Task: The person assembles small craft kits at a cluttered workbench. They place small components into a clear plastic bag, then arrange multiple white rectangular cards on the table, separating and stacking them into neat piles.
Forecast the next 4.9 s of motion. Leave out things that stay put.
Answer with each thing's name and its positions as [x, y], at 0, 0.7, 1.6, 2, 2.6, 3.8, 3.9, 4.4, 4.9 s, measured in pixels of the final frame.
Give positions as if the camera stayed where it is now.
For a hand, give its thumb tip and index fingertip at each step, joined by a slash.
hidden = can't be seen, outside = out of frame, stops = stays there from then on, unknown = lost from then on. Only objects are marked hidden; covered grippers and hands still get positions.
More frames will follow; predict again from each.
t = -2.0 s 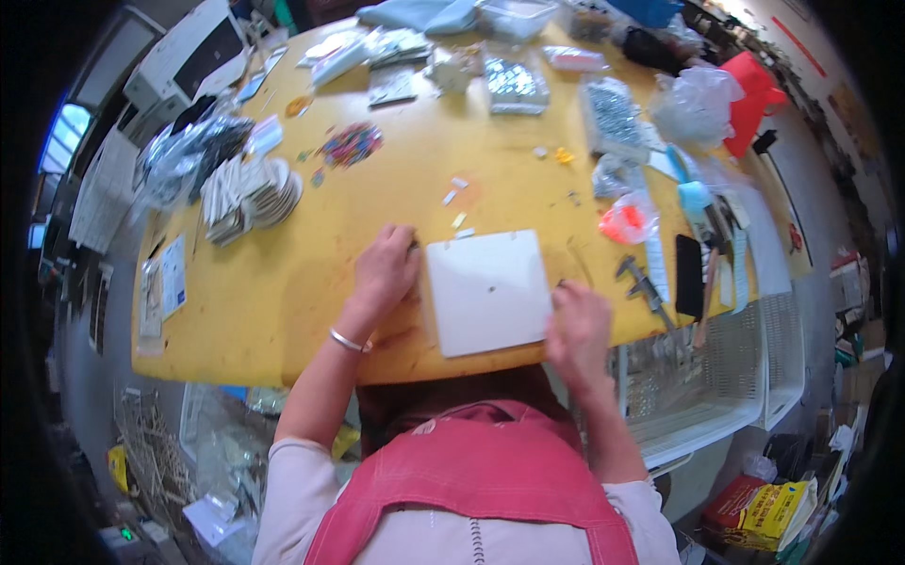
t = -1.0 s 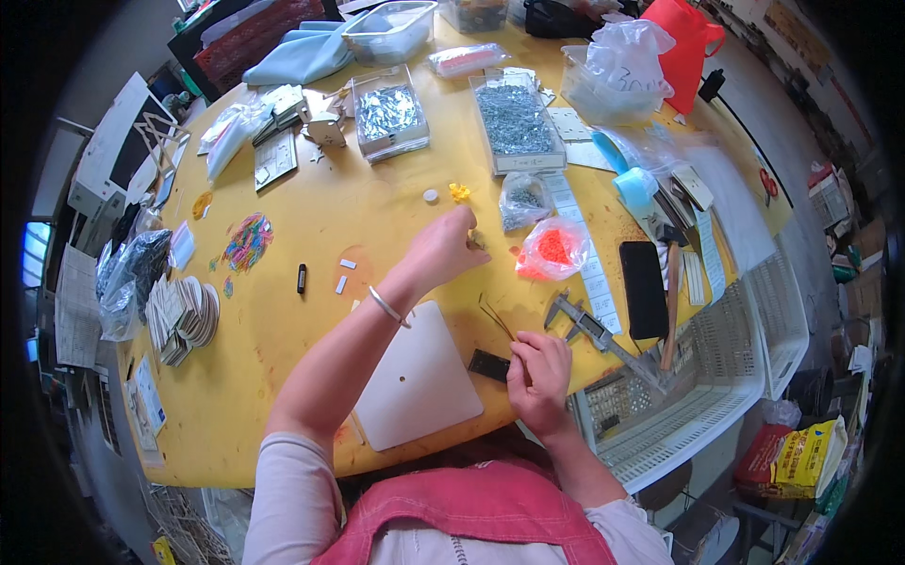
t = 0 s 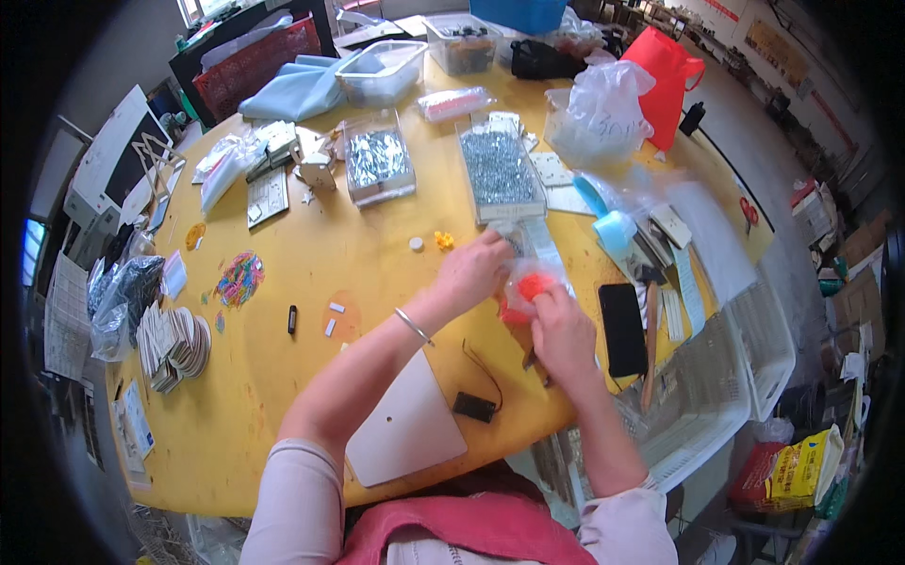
small bag of gray metal parts: [515, 243] [525, 215] [496, 140] stops
small bag of orange pieces: [529, 291] [596, 275] [520, 171] stops
metal caliper: [537, 364] [537, 364] [537, 364] [537, 364] [582, 374] [554, 319] stops
small yellow plastic pieces: [444, 240] [444, 240] [444, 240] [449, 238] [452, 192] stops
left hand: [504, 269]/[507, 259] [500, 225]/[501, 222] [451, 175]/[449, 163] [458, 245]/[439, 222] [445, 210]/[442, 169] [389, 435]/[358, 400] stops
right hand: [534, 319]/[539, 302] [605, 299]/[607, 292] [531, 198]/[538, 179] [520, 306]/[521, 287] [612, 415]/[630, 393] [547, 368]/[565, 351] [550, 371]/[577, 342] [551, 379]/[579, 346] [567, 369]/[593, 338]

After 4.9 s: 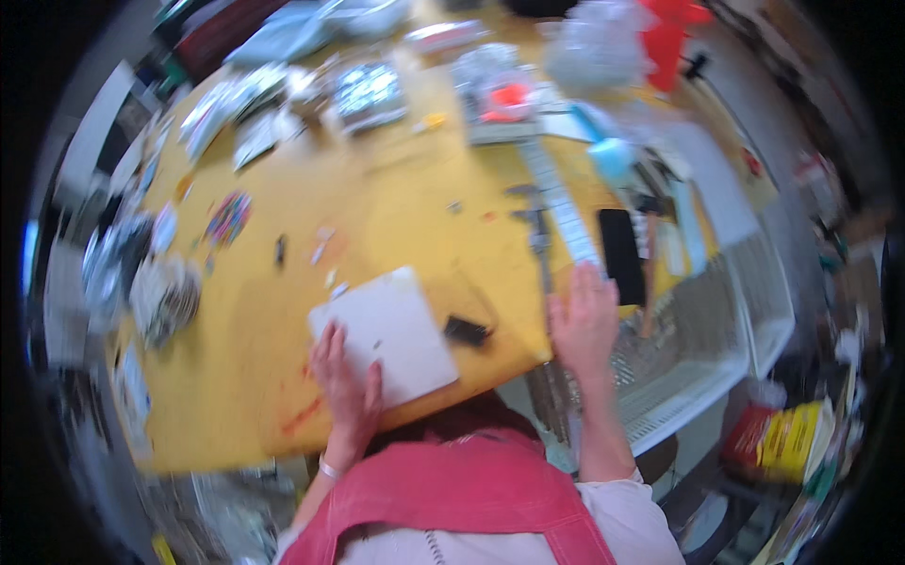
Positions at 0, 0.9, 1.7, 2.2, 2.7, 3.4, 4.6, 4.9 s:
small black stick-shaped device: [280, 250] [280, 250] [280, 250] [280, 250] hidden hidden [282, 246] [233, 328]
white square board: [382, 340] [376, 343] [377, 344] [361, 285] stops
left hand: [371, 365]/[338, 330] [335, 261]/[337, 224] [340, 298]/[344, 284] [325, 277]/[326, 269] [319, 215]/[317, 209] [367, 159]/[363, 157] [288, 253]/[281, 251] [242, 327]/[237, 325]
right hand: [553, 299]/[580, 268] [396, 403]/[385, 355] [398, 402]/[386, 355] [405, 413]/[394, 368] [390, 384]/[385, 336] [392, 384]/[390, 335] unknown

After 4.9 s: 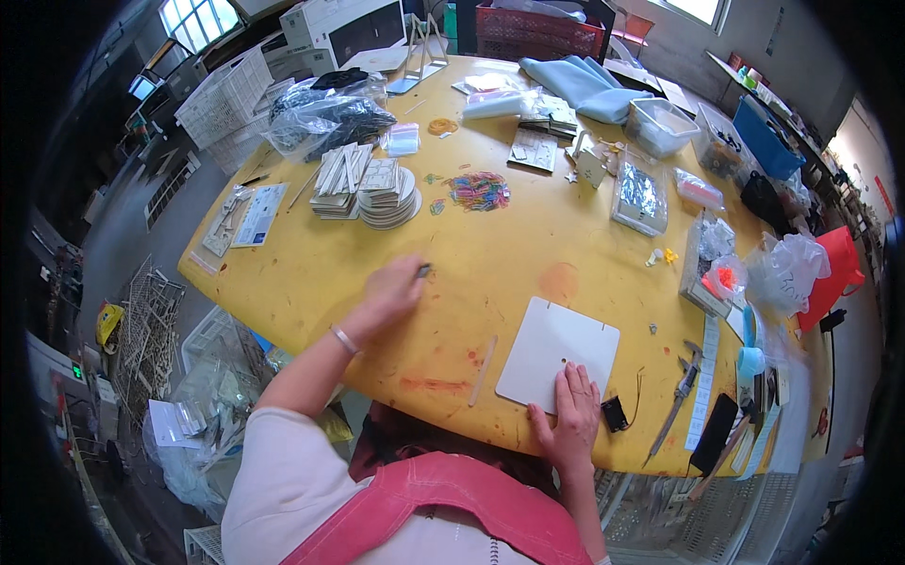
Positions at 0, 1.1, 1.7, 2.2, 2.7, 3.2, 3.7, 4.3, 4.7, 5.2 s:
small black stick-shaped device: [423, 270] [357, 251] stops
colorful paper clips: [478, 191] [491, 197] [505, 204] [500, 222] [500, 222] [500, 222] [500, 222] [508, 212] [505, 213] [513, 216]
clear zip bag: hidden hidden hidden hidden [785, 351] [785, 347] [772, 333] [583, 252] [578, 259] [564, 273]
left hand: [423, 275]/[419, 269] [513, 188]/[492, 169] [507, 216]/[505, 193] [485, 199]/[470, 173] [452, 213]/[438, 196] [443, 218]/[435, 201] [459, 223]/[444, 204] [521, 224]/[511, 201] [512, 205]/[499, 207] [506, 192]/[515, 205]
right hand: [535, 406]/[564, 373] [542, 379]/[567, 346] [537, 373]/[565, 345] [533, 368]/[561, 340] [776, 374]/[772, 372] [785, 364]/[785, 356] [803, 368]/[805, 354] [565, 272]/[563, 258] [543, 269]/[542, 251] [516, 263]/[522, 236]

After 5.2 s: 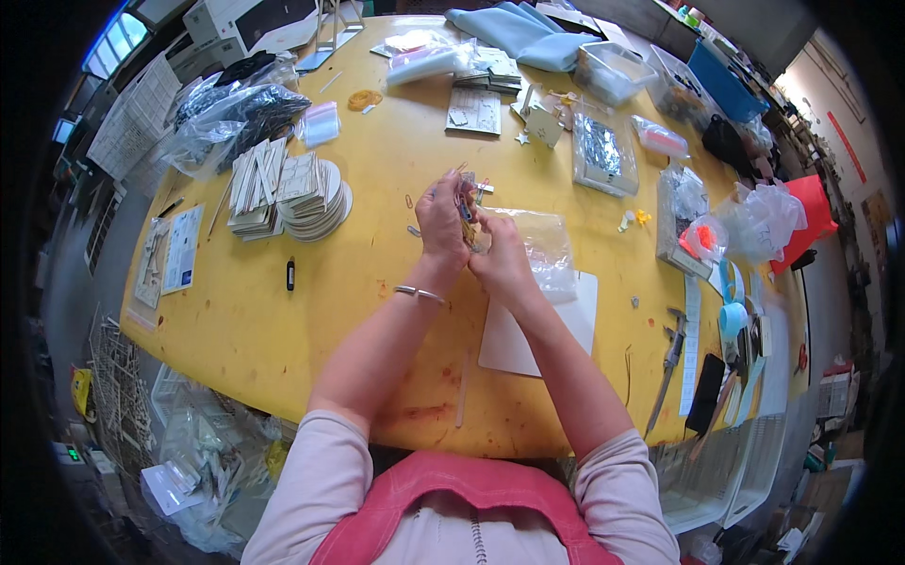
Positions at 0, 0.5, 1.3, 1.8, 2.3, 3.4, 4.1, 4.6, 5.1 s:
colorful paper clips: [465, 202] [481, 227] [453, 204] [453, 204] [453, 204] [453, 204] [475, 190] stops
clear zip bag: [530, 254] [539, 263] [561, 223] [572, 237] [574, 269] [572, 364] [569, 339] [564, 338] [561, 335]
small white disc: hidden hidden hidden [430, 230] [431, 225] hidden [382, 254] stops
left hand: [451, 171]/[465, 185] [453, 176]/[478, 182] [446, 203]/[409, 170] [417, 202]/[407, 188] [433, 227]/[425, 222] [420, 252]/[399, 214] [492, 192]/[479, 176] [483, 188]/[474, 187] [471, 178]/[466, 183]
right hand: [473, 250]/[476, 217] [465, 240]/[470, 217] [576, 224]/[579, 173] [599, 247]/[601, 192] [596, 286]/[601, 224] [586, 385]/[607, 326] [579, 362]/[597, 302] [574, 361]/[591, 300] [571, 359]/[587, 298]

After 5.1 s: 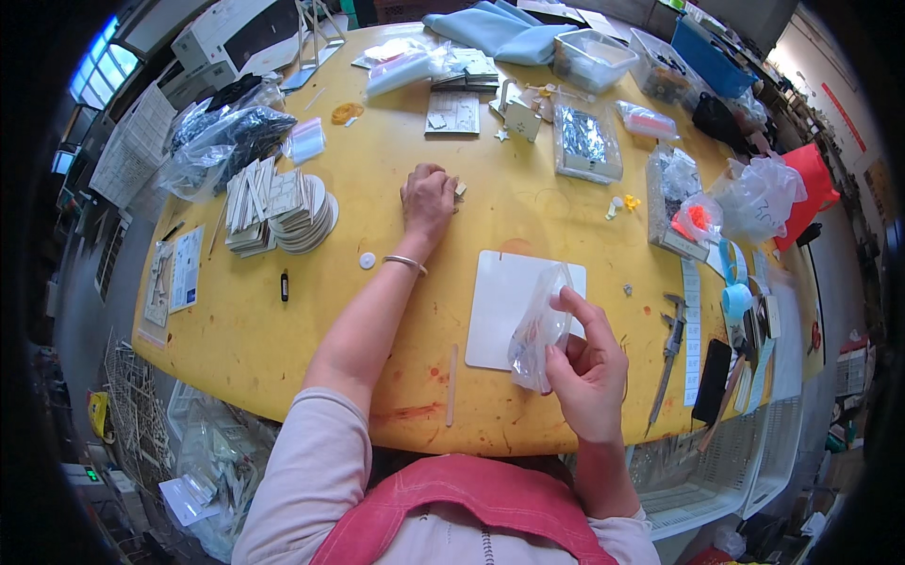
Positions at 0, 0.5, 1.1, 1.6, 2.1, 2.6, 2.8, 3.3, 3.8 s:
colorful paper clips: [455, 196] hidden hidden [415, 216] [424, 240] [429, 226] [431, 221] [435, 224] [440, 226]
clear zip bag: [540, 328] [540, 329] [551, 314] [463, 276] [445, 285] [489, 298] [513, 283] [532, 286] [540, 280]
small white rectangular piece: [461, 188] [461, 188] [461, 188] [461, 188] [461, 188] [461, 188] [461, 188] [454, 206] [447, 223]
left hand: [454, 180]/[449, 184] [467, 192]/[455, 180] [463, 178]/[439, 199] [398, 176]/[394, 198] [371, 165]/[401, 193] [371, 150]/[408, 159] [398, 184]/[393, 179] [468, 203]/[458, 181] [455, 229]/[428, 203]
right hand: [553, 352]/[565, 288] [554, 352]/[565, 290] [566, 332]/[574, 270] [470, 291]/[467, 240] [435, 275]/[433, 258] [471, 267]/[476, 212] [535, 269]/[537, 210] [563, 287]/[560, 230] [563, 289]/[562, 231]

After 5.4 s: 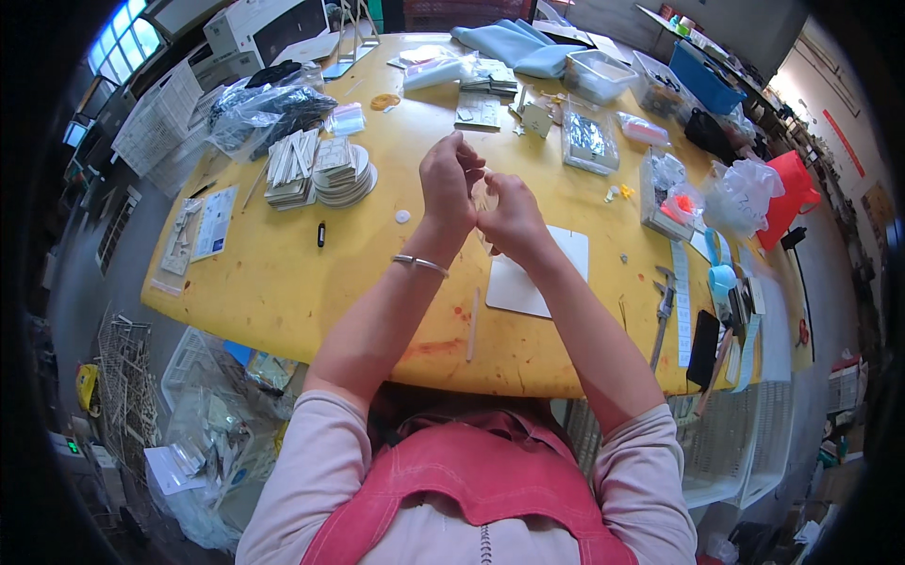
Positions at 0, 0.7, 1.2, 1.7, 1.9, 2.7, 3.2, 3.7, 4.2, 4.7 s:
clear zip bag: [488, 226] [539, 221] [553, 225] [553, 229] [551, 229] [541, 232] [537, 227] [525, 223] [514, 228] [530, 230]
left hand: [451, 133]/[461, 152] [457, 199]/[449, 182] [387, 198]/[386, 197] [316, 211]/[319, 213] [316, 219]/[317, 218] [463, 216]/[452, 189] [481, 196]/[469, 194] [471, 158]/[458, 174] [509, 178]/[491, 191] [467, 210]/[452, 206]
right hand: [482, 214]/[485, 185] [556, 207]/[558, 172] [577, 221]/[578, 182] [582, 225]/[585, 187] [577, 224]/[579, 185] [555, 230]/[558, 191] [541, 237]/[542, 195] [526, 230]/[528, 191] [510, 223]/[513, 194] [532, 226]/[537, 190]

